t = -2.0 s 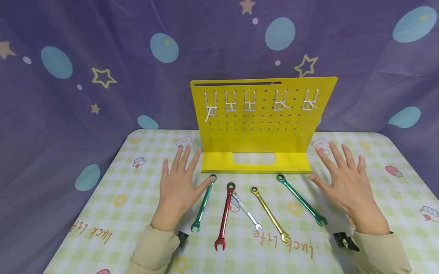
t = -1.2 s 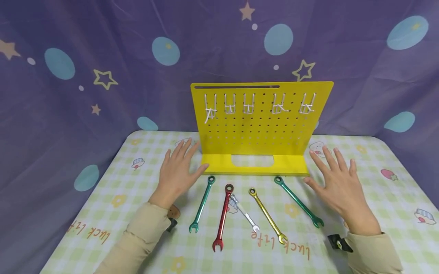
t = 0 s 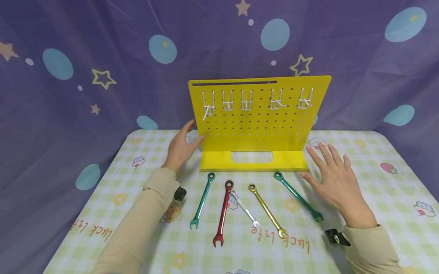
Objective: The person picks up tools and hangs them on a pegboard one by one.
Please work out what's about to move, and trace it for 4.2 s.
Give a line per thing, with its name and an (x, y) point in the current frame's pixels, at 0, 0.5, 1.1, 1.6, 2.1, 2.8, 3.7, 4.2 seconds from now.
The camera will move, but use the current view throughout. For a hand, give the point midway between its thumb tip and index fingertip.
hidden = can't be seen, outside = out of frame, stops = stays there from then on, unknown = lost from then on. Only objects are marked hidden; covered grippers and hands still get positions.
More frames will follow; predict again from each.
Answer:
large green wrench: (298, 197) (298, 197) (298, 197) (298, 197) (298, 196) (300, 195) (304, 179) (307, 161)
right hand: (299, 160) (299, 162) (296, 166) (290, 175) (288, 191) (289, 195) (295, 179) (299, 161)

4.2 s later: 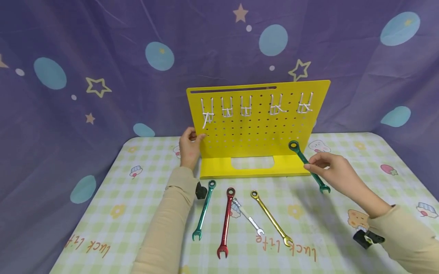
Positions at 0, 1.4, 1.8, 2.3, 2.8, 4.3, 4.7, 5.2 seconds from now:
large green wrench: (309, 167) (319, 135) (316, 133) (315, 131) (305, 129) (299, 125) stops
right hand: (301, 166) (310, 132) (307, 130) (306, 128) (298, 128) (264, 192) (259, 206) (260, 213)

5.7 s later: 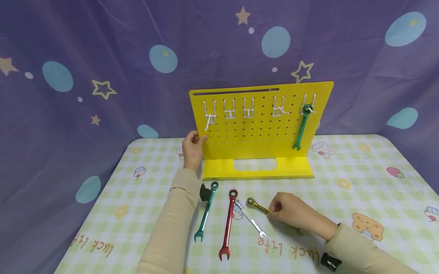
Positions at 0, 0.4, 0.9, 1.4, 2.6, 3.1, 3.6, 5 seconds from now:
gold wrench: (273, 215) (275, 201) (282, 187) (290, 166) (290, 137) (287, 138) (284, 136) (277, 127)
right hand: (265, 214) (265, 202) (272, 187) (282, 164) (283, 135) (279, 134) (277, 132) (272, 150)

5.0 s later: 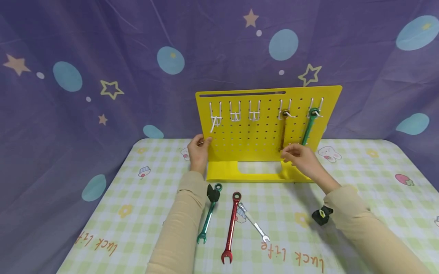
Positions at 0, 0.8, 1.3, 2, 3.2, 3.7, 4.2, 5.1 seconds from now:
small silver wrench: (254, 223) (254, 223) (254, 223) (253, 222) (254, 221) (257, 214) (259, 198) (259, 181)
right hand: (277, 153) (264, 189) (258, 209) (250, 221) (253, 225) (255, 216) (257, 202) (255, 186)

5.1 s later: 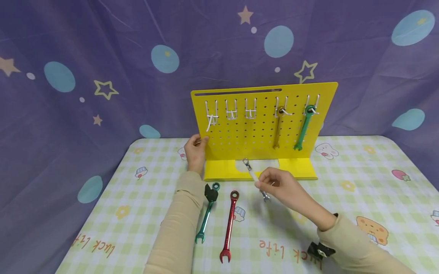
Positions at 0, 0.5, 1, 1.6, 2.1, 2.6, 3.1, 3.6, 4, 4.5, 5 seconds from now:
small silver wrench: (256, 180) (255, 167) (256, 148) (256, 138) (255, 136) (255, 131) (249, 126) stops
right hand: (252, 185) (251, 172) (251, 154) (250, 143) (249, 138) (249, 134) (255, 138) (289, 145) (308, 136) (317, 127) (311, 121)

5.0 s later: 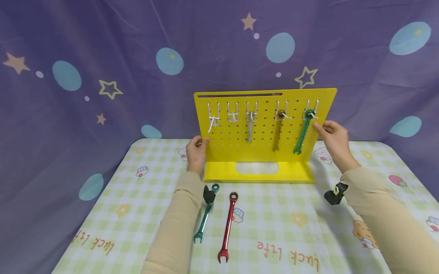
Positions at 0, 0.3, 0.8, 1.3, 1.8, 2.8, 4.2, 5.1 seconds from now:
red wrench: (228, 227) (228, 227) (228, 227) (228, 227) (228, 226) (222, 219) (229, 165) (232, 145)
left hand: (203, 137) (202, 139) (200, 146) (222, 193) (228, 209) (227, 207) (231, 152) (230, 133)

